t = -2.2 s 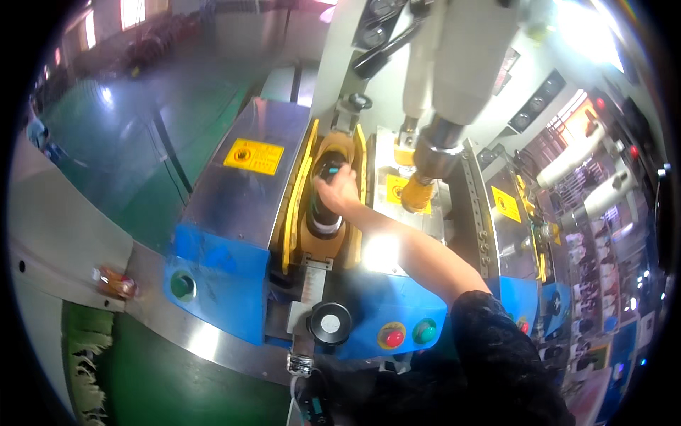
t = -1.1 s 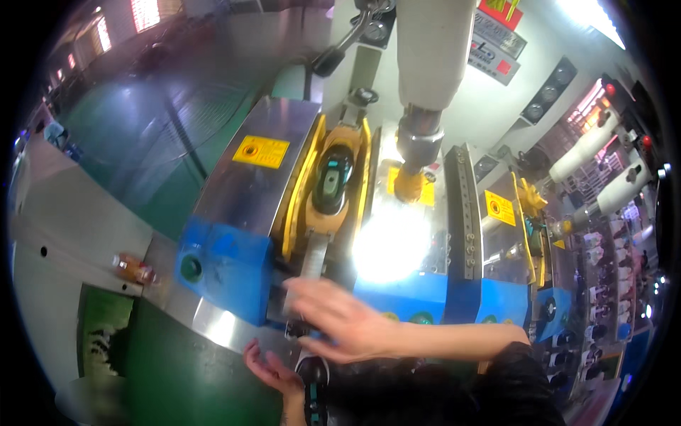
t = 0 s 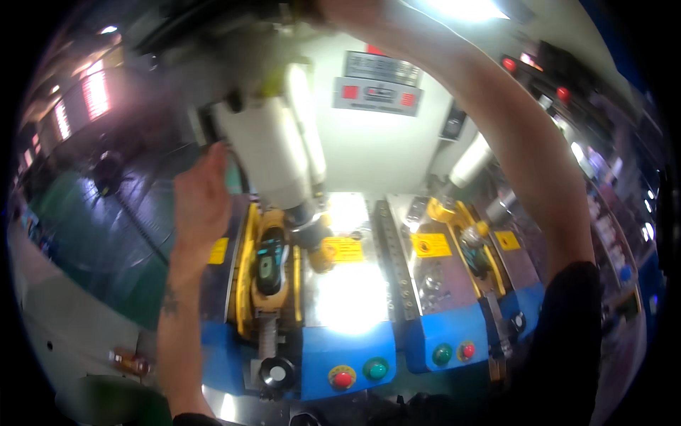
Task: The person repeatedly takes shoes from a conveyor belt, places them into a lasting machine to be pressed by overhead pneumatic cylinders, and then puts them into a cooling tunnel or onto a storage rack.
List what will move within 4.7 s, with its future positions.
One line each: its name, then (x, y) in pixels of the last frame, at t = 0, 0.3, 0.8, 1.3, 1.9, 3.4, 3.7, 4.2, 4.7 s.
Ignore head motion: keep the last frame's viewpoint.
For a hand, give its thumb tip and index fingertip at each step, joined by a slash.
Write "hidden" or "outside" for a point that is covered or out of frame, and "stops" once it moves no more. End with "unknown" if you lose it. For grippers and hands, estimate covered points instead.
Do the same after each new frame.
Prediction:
black and teal sneaker: (305, 420) (307, 425) outside outside outside outside hidden hidden hidden
black and teal sneaker: (476, 259) (476, 259) (476, 259) (476, 259) (476, 259) (476, 259) (476, 259) (476, 259) (462, 256)
black and teal sneaker: hidden hidden hidden hidden hidden outside outside (448, 413) (526, 340)
left hand: (223, 156)/(224, 164) (216, 162)/(217, 174) (235, 182)/(229, 181) outside outside outside outside (452, 420)/(436, 404) (467, 262)/(455, 245)
right hand: (302, 6)/(315, 11) outside/(317, 8) (387, 105)/(387, 95) outside/(348, 409) unknown

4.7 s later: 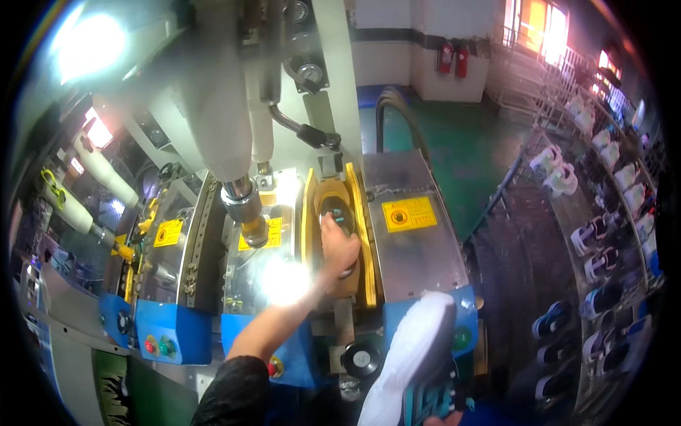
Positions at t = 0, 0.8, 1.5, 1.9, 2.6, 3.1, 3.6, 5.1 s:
black and teal sneaker: (337, 226) (230, 422) (252, 416) (235, 420) outside outside hidden hidden
black and teal sneaker: (415, 367) (348, 222) (311, 246) (311, 246) (311, 246) (311, 246) hidden hidden
left hand: (348, 233)/(326, 212) outside outside/(247, 423) outside/(229, 425) outside outside outside (353, 403)/(352, 407)
right hand: (428, 402)/(444, 375) (344, 231)/(361, 212) (264, 307)/(268, 274) (209, 381)/(201, 364) (249, 417)/(250, 415) outside outside (554, 353)/(555, 354)

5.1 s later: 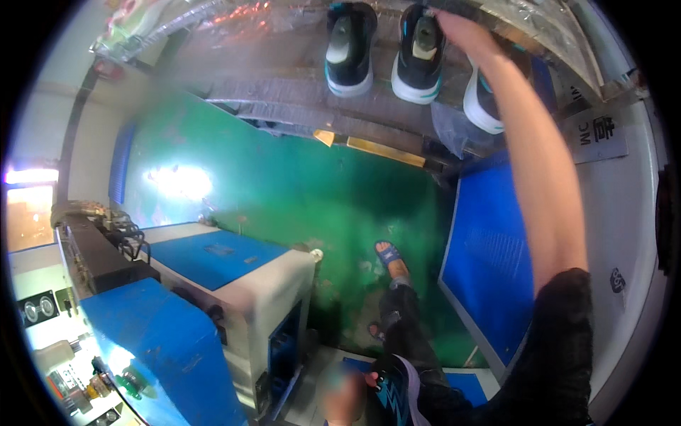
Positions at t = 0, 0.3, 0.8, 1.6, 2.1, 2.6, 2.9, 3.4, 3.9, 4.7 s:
black and teal sneaker: (394, 392) (392, 379) (380, 412) outside hidden outside hidden hidden (597, 396) hidden
black and teal sneaker: (418, 55) (420, 60) (420, 75) outside (579, 418) (622, 367) (625, 362) (625, 362) (625, 362) hidden
left hand: (347, 376)/(355, 378) (351, 375)/(371, 373) (340, 405)/(357, 398) outside unknown
right hand: (441, 10)/(446, 12) outside (425, 77)/(429, 71) outside unknown

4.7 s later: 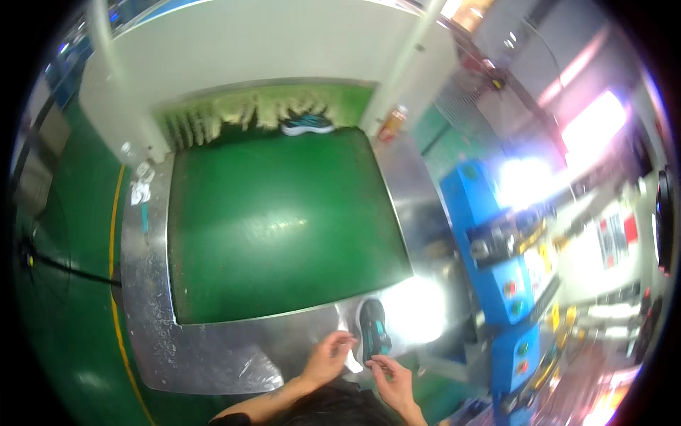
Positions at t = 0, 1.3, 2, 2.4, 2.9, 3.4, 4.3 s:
black and teal sneaker: hidden hidden (572, 258) (547, 237) (546, 189) (411, 212) (521, 374)
black and teal sneaker: (306, 125) (369, 265) (532, 377) (578, 311) (566, 244) (541, 237) (578, 269)
left hand: (350, 347)/(351, 342) (242, 228)/(243, 235) (479, 352)/(474, 326) (522, 240)/(523, 225) (496, 183)/(496, 186) (362, 239)/(359, 244) (492, 412)/(486, 380)
right hand: (375, 366)/(374, 359) (356, 315)/(376, 285) (482, 393)/(487, 375) (527, 359)/(534, 343) (549, 273)/(540, 271) (525, 240)/(538, 249) (490, 394)/(473, 373)

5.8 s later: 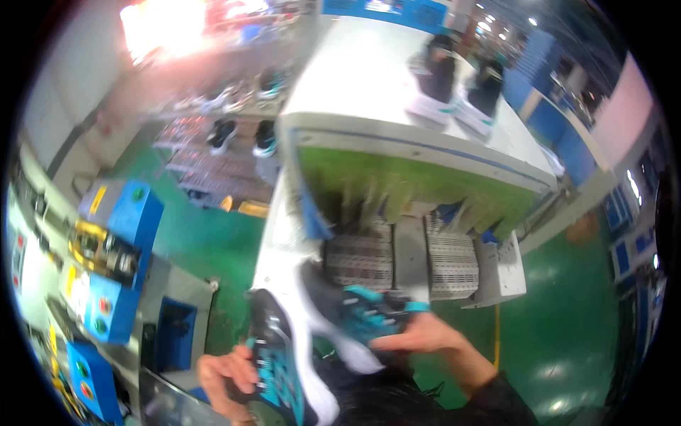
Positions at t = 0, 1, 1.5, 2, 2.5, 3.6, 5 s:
black and teal sneaker: (285, 367) (407, 242) (396, 243) hidden hidden hidden hidden
black and teal sneaker: (356, 314) (487, 241) (471, 239) hidden hidden hidden hidden
black and teal sneaker: hidden hidden hidden hidden hidden outside (134, 183)
left hand: (207, 364)/(228, 372) (393, 226)/(393, 221) (352, 324)/(358, 315) outside outside outside (109, 250)/(103, 252)
right hand: (381, 347)/(373, 307) (488, 225)/(482, 224) (374, 333)/(361, 332) outside outside outside (132, 181)/(137, 166)

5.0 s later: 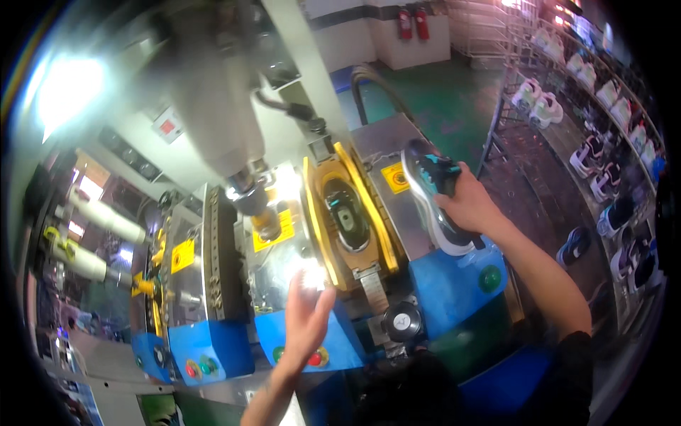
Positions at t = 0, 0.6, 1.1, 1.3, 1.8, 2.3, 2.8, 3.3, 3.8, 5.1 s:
black and teal sneaker: (346, 215) (324, 226) outside outside (240, 422) stops
black and teal sneaker: (438, 197) (433, 195) (433, 195) (433, 195) (433, 195) (433, 195) (433, 195) (438, 186) (362, 218) (340, 227)
metal heel-stop slider with black knob: (396, 323) (396, 323) (396, 323) (396, 323) (390, 319) (406, 319) (384, 311) (398, 309) (398, 309) (410, 319)
left hand: (330, 288)/(313, 265) (318, 238)/(312, 221) outside outside outside (296, 414)/(293, 409) (295, 407)/(295, 402) (301, 388)/(300, 382) (299, 397)/(301, 391) unknown
right hand: (441, 195)/(459, 171) (442, 248)/(449, 220) (371, 257)/(383, 242) (366, 256)/(381, 244) (357, 306)/(362, 291) (377, 360)/(368, 351) (350, 320)/(344, 304) (432, 187)/(455, 166) (361, 195)/(363, 199) (382, 357)/(373, 353)

